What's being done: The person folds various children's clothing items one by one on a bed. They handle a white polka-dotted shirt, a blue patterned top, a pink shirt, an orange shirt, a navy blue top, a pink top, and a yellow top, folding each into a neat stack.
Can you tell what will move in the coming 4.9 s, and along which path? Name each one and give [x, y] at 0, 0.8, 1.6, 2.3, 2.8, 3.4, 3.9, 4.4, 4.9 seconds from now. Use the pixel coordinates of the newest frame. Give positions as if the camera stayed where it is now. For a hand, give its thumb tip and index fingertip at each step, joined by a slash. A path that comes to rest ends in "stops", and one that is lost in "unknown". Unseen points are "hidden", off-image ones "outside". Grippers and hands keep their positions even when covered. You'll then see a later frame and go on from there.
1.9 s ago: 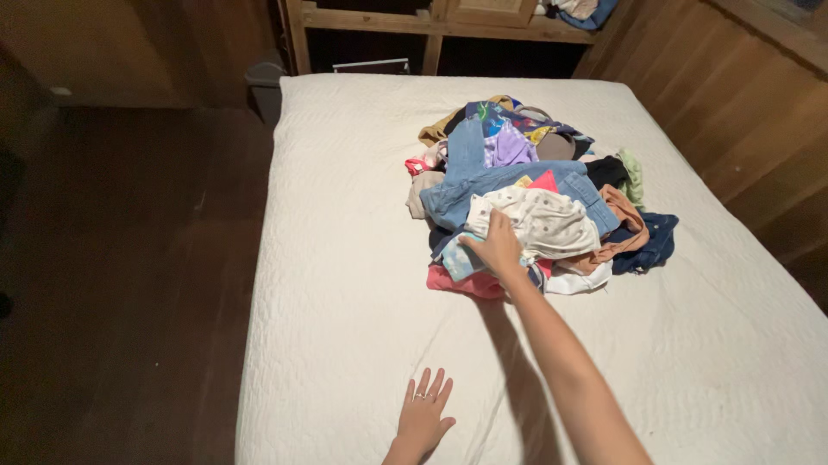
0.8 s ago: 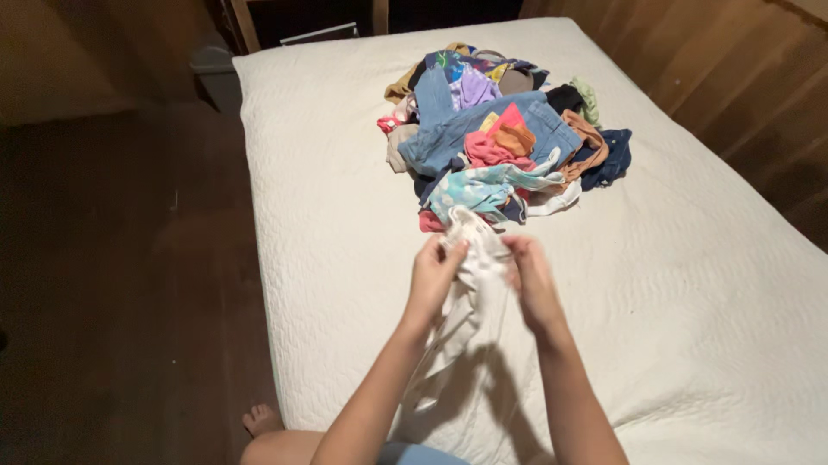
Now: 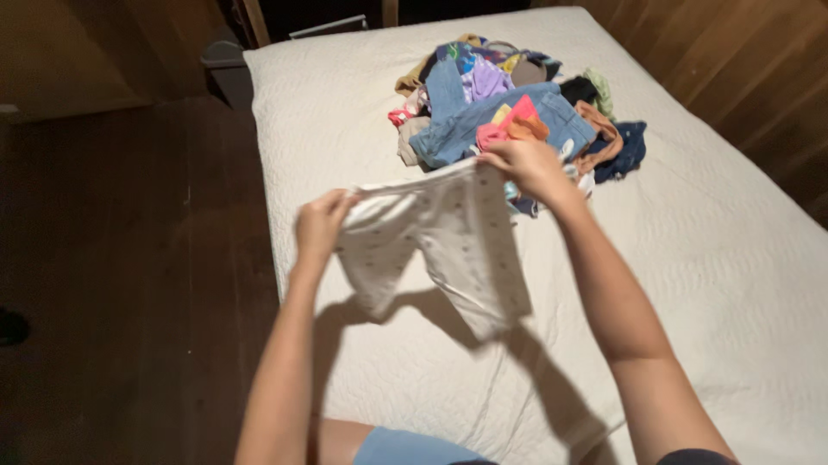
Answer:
white polka-dotted baby pants: [433, 232] [434, 302] [436, 301] [444, 294] [449, 293] [459, 267] [419, 256] [419, 272] [413, 279]
left hand: [357, 197]/[355, 197] [468, 346]/[456, 328] [355, 360]/[343, 358] [381, 287]/[372, 259] [410, 249]/[402, 244] [397, 231]/[396, 228] [351, 242]/[350, 235] [324, 306]/[329, 304] [359, 298]/[343, 304]
right hand: [478, 159]/[487, 161] [522, 273]/[525, 270] [496, 353]/[494, 340] [497, 329]/[503, 320] [490, 334]/[498, 328] [535, 305]/[539, 304] [497, 253]/[495, 242] [492, 303]/[492, 295] [480, 281]/[489, 287]

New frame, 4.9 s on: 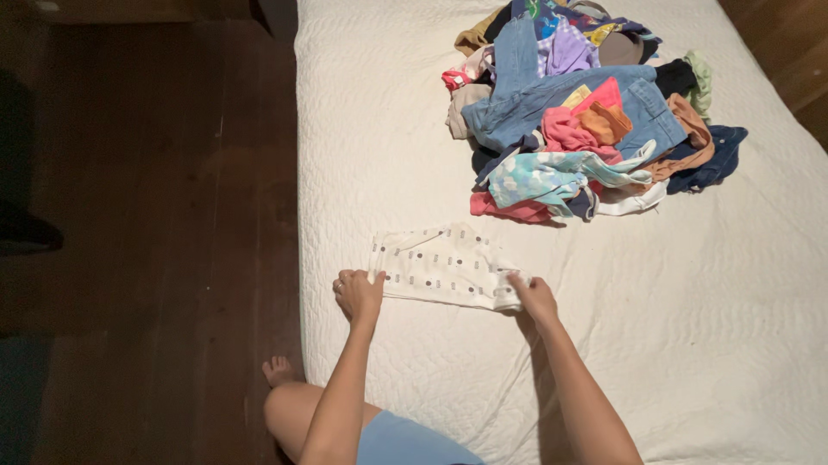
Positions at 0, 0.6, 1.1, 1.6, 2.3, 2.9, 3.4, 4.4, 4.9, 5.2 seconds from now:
white polka-dotted baby pants: [442, 267] [441, 277] [449, 281] [448, 283] [451, 285] [450, 289] [438, 287] [409, 277] [397, 282] [394, 271]
left hand: [382, 276]/[366, 278] [372, 281]/[355, 262] [397, 305]/[391, 291] [384, 308]/[389, 301] [466, 325]/[459, 296] [446, 278]/[451, 274] [456, 296]/[444, 277] [396, 278]/[398, 276] [381, 281]/[383, 271] [381, 278]/[383, 268]
right hand: [515, 279]/[524, 285] [511, 287]/[512, 276] [525, 298]/[531, 305] [509, 304]/[533, 307] [528, 312]/[538, 293] [492, 297]/[500, 274] [489, 298]/[499, 298] [404, 299]/[421, 267] [419, 296]/[434, 274] [389, 282]/[400, 251]

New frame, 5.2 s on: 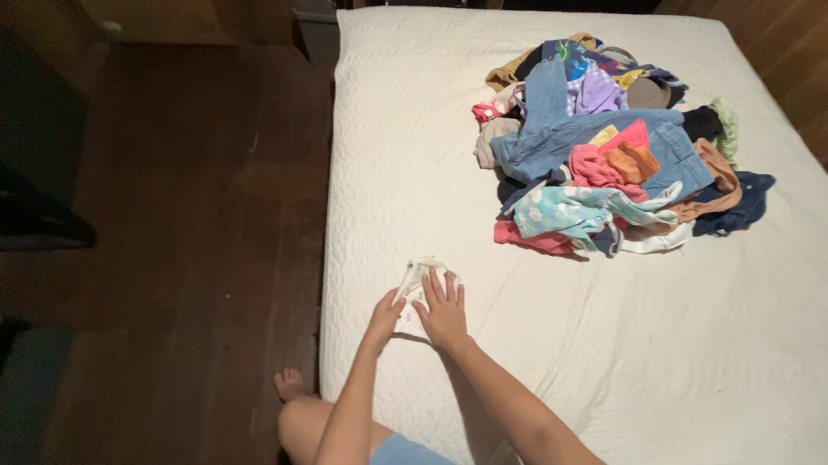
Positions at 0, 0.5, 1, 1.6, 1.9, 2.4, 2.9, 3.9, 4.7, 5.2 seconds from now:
white polka-dotted baby pants: [422, 294] [429, 305] [511, 308] [652, 337] stops
blue patterned tank top: [572, 211] [572, 211] [572, 211] [572, 211] [572, 211] [572, 211] [564, 220] [451, 351] [464, 337] [479, 361]
left hand: [405, 299]/[406, 289] [411, 317]/[391, 305] [454, 331]/[451, 320] [529, 394]/[533, 356] [525, 394]/[527, 356] [524, 401]/[526, 361] [525, 400]/[526, 360] [387, 328]/[378, 320] [401, 297]/[398, 292] [372, 349]/[373, 330]
right hand: [413, 304]/[426, 274] [451, 304]/[458, 309] [525, 301]/[521, 296] [649, 339]/[653, 337] [670, 343]/[708, 350] [603, 305]/[634, 298] [614, 222]/[617, 220] [538, 340]/[541, 315] [524, 317]/[533, 299] [603, 354]/[607, 347]

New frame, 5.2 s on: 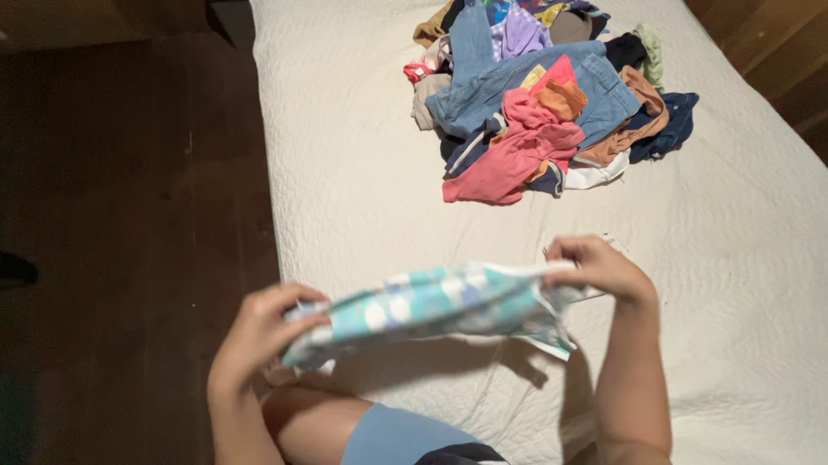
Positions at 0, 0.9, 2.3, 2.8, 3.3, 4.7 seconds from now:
blue patterned tank top: [430, 310] [406, 282] [397, 284] [399, 282] [399, 272] [397, 282]
left hand: [321, 317]/[320, 298] [398, 266]/[392, 244] [378, 356]/[355, 318] [357, 362]/[361, 353] [337, 308]/[327, 302] [331, 317]/[309, 307]
right hand: [546, 282]/[550, 276] [398, 268]/[398, 247] [473, 302]/[473, 272] [454, 325]/[450, 315] [437, 284]/[455, 283] [467, 263]/[485, 264]

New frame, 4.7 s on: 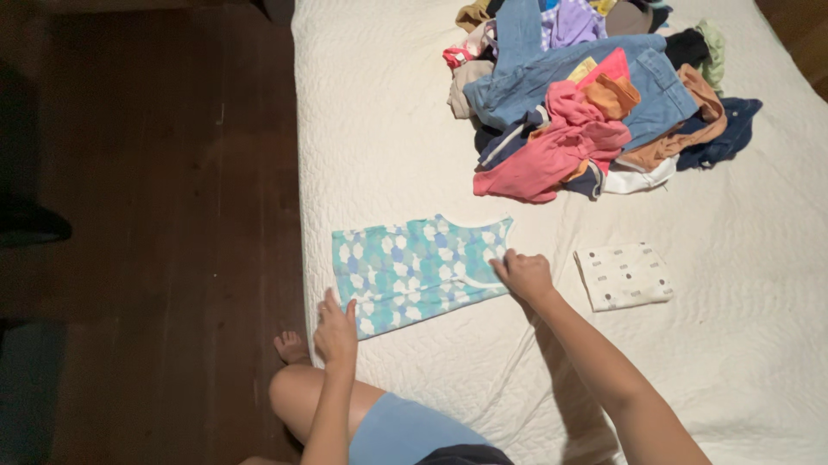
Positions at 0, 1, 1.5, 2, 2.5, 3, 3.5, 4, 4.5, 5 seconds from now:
blue patterned tank top: [419, 274] [416, 272] [422, 285] [423, 281] [423, 283] [429, 281] [426, 285] [423, 285] [421, 282] [445, 265]
left hand: [351, 302]/[330, 290] [344, 242]/[342, 236] [349, 307]/[352, 300] [382, 293]/[388, 285] [399, 293]/[387, 268] [352, 301]/[331, 289] [360, 311]/[340, 315] [363, 314]/[337, 308] [353, 305]/[351, 288] [443, 290]/[451, 274]
right hand: [492, 261]/[511, 263] [444, 227]/[450, 217] [467, 276]/[466, 269] [446, 271]/[444, 266] [428, 288]/[437, 253] [531, 243]/[529, 236] [538, 279]/[544, 277] [457, 282]/[463, 259] [389, 318]/[391, 286] [479, 262]/[461, 262]

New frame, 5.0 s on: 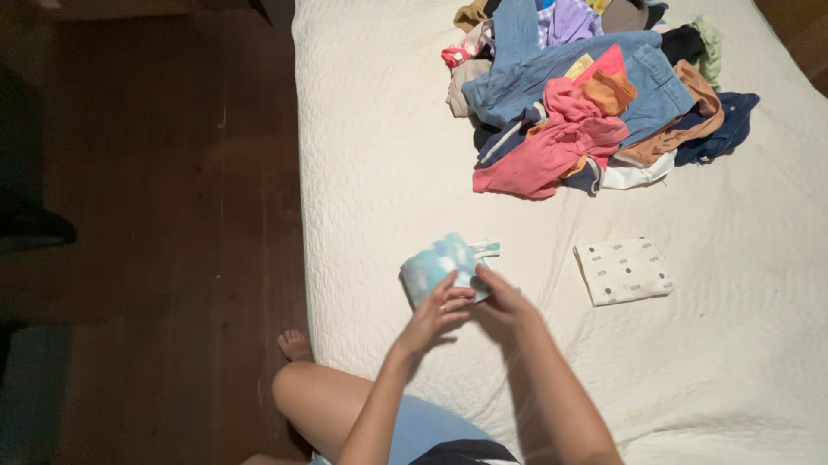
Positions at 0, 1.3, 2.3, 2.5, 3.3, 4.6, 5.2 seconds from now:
blue patterned tank top: [442, 269] [469, 277] [522, 279] [577, 262] [632, 262] [657, 268] [657, 268]
left hand: [441, 295]/[449, 278] [454, 280]/[441, 257] [516, 284]/[472, 242] [543, 283]/[508, 244] [502, 309]/[492, 287] [492, 345]/[495, 311] [482, 299]/[479, 285]
right hand: [476, 266]/[459, 266] [453, 276]/[473, 240] [549, 268]/[527, 260] [608, 261]/[593, 249] [668, 260]/[663, 252] [565, 177]/[571, 162] [601, 141]/[613, 124]

